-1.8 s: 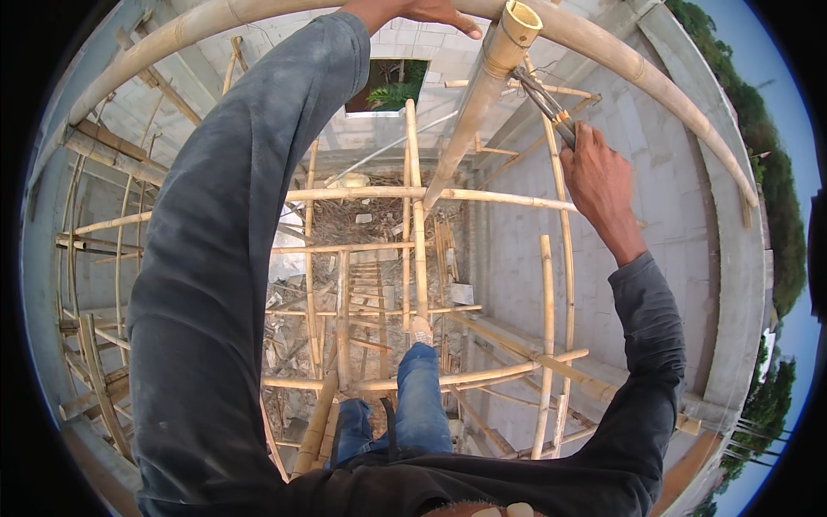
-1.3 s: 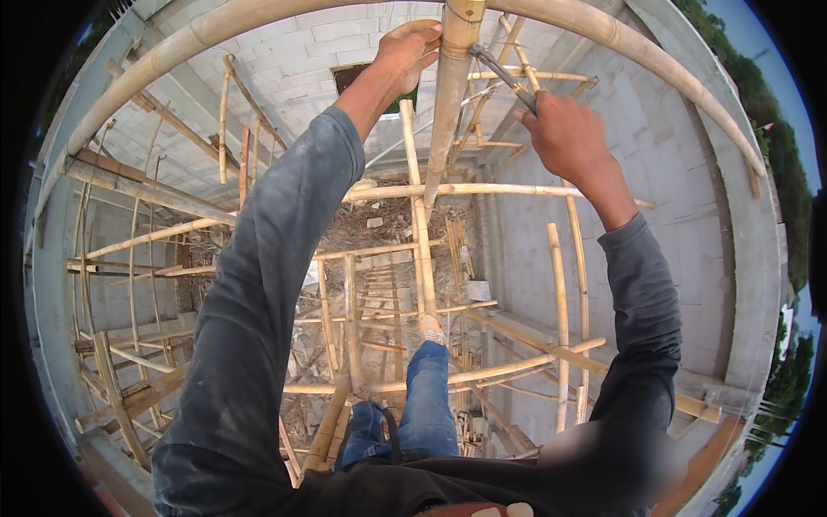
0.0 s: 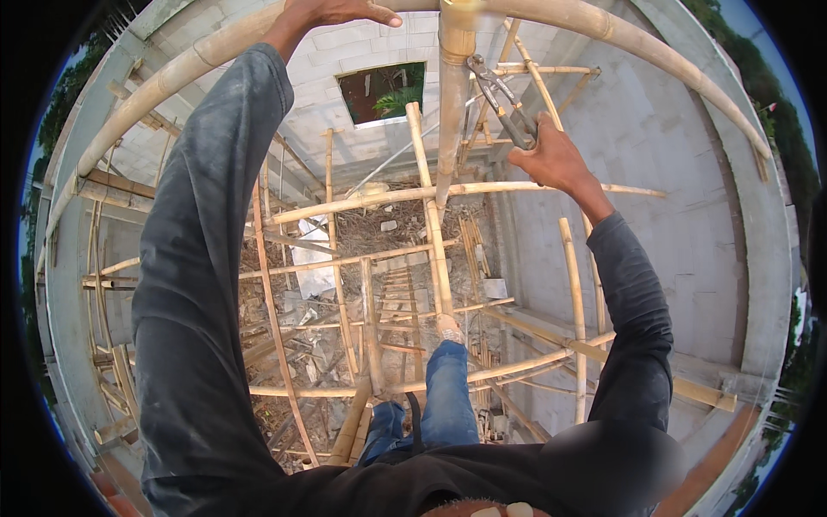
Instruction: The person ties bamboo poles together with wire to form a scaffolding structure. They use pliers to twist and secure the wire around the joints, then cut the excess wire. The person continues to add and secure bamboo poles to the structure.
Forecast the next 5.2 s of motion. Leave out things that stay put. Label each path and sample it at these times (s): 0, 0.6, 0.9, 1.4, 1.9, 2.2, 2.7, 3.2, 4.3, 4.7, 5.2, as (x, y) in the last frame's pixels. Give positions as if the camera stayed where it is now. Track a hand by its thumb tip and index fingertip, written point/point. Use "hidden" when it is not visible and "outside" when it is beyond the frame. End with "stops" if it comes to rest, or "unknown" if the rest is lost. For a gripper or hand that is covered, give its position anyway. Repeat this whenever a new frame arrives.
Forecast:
metal pliers with dark handles: (501, 103) (505, 97) (496, 98) (497, 110) (512, 110) (528, 94) (527, 91) (521, 96) (502, 107) (499, 113) (501, 117)
twisted wire tie: (469, 59) (478, 61) (472, 62) (472, 59) (477, 61) (484, 62) (492, 63) (496, 65) (479, 65) stops
left hand: (386, 19)/outside (391, 18)/outside (389, 18)/outside (394, 20)/outside (402, 19)/outside (402, 21)/outside (412, 21)/outside (406, 20)/outside (402, 20)/outside (403, 19)/outside (412, 25)/outside
right hand: (514, 148)/(532, 125) (510, 127)/(522, 124) (501, 127)/(511, 118) (502, 128)/(490, 140) (508, 144)/(514, 136) (560, 135)/(559, 91) (545, 125)/(564, 123) (529, 121)/(540, 119) (496, 121)/(501, 147) (493, 122)/(497, 150) (495, 125)/(492, 145)

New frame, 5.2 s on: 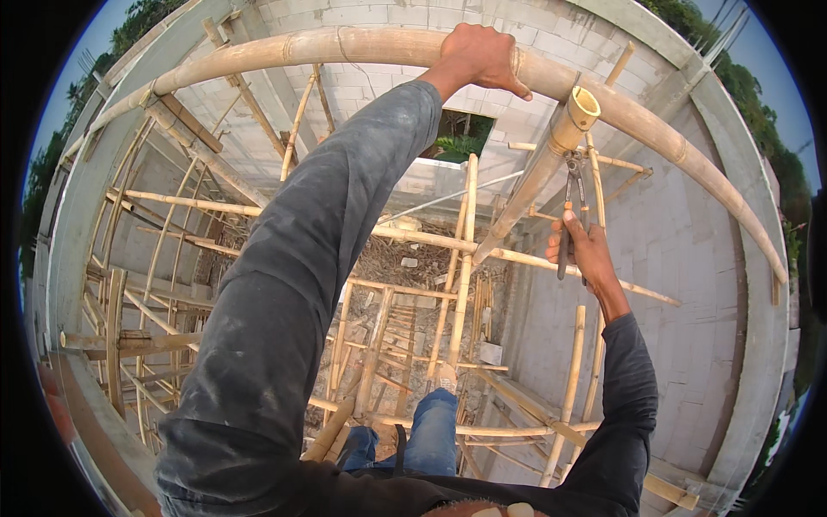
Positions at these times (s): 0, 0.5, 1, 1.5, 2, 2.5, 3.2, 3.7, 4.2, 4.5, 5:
metal pliers with dark handles: (574, 207) (550, 198) (588, 222) (550, 199) (597, 75) (584, 81) (439, 295) (429, 315) (446, 311) (389, 341) (378, 378)
length of thin tie wire: (344, 52) (344, 52) (344, 52) (344, 52) (344, 52) (351, 43) (350, 315) (353, 358) (368, 393) (402, 415) (397, 411)
left hand: (527, 101)/(497, 57) (515, 91)/(489, 38) (518, 91)/(492, 37) (519, 91)/(493, 45) (522, 85)/(505, 32) (352, 36)/(345, 36) (315, 304)/(317, 304) (345, 365)/(335, 365) (363, 401)/(339, 399) (395, 426)/(372, 418) (394, 442)/(375, 433)
right hand: (568, 213)/(558, 228) (538, 214)/(532, 202) (565, 228)/(558, 227) (542, 199)/(522, 212) (572, 99)/(589, 95) (565, 103)/(576, 100) (403, 279)/(402, 279) (412, 304)/(403, 313) (428, 306)/(425, 326) (374, 341)/(379, 356) (358, 362)/(361, 367)

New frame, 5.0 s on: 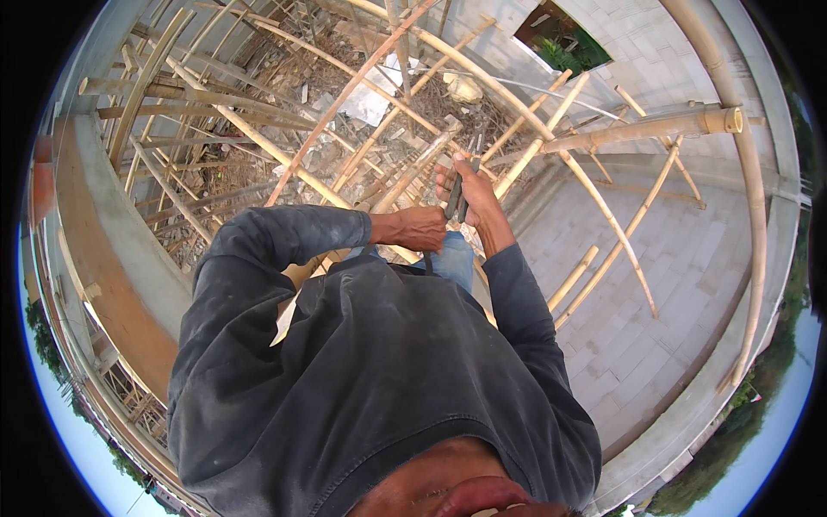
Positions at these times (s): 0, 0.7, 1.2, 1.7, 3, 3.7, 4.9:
metal pliers with dark handles: (465, 178) (489, 174) (494, 182) (492, 190) (500, 209) (521, 189) (492, 196)
length of thin tie wire: (446, 222) (462, 142) (456, 139) (463, 138) (405, 71) (360, 86) (317, 39)
left hand: (432, 251)/(420, 233) (452, 113)/(470, 118) (441, 115)/(472, 110) (447, 115)/(474, 110) (386, 58)/(398, 62) (349, 78)/(350, 79) (310, 37)/(308, 45)
right hand: (459, 154)/(453, 161) (478, 165)/(465, 181) (479, 170)/(471, 188) (480, 179)/(472, 196) (486, 201)/(484, 195) (515, 179)/(502, 176) (496, 172)/(490, 171)

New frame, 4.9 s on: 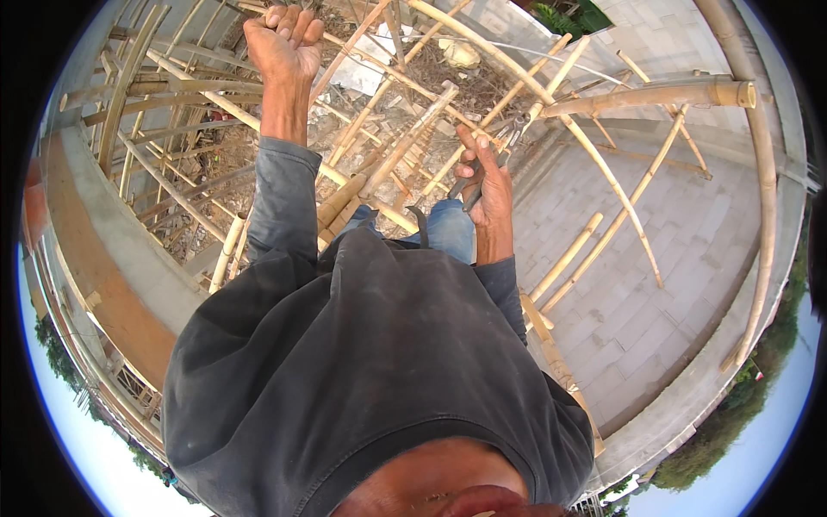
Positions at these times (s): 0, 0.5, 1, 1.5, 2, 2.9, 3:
metal pliers with dark handles: (483, 165) (484, 169) (525, 165) (485, 190) (524, 178) (691, 104) (692, 106)
length of thin tie wire: (278, 18) (284, 28) (361, 29) (461, 58) (460, 79) hidden hidden
left hand: (273, 17)/(270, 26) (281, 22)/(277, 30) (353, 15)/(346, 24) (448, 42)/(458, 55) (449, 49)/(464, 57) (661, 35)/(678, 40) (660, 37)/(675, 41)
right hand: (486, 139)/(480, 138) (486, 132)/(482, 134) (503, 162)/(504, 158) (475, 164)/(480, 159) (514, 160)/(510, 156) (684, 92)/(678, 102) (684, 92)/(677, 101)

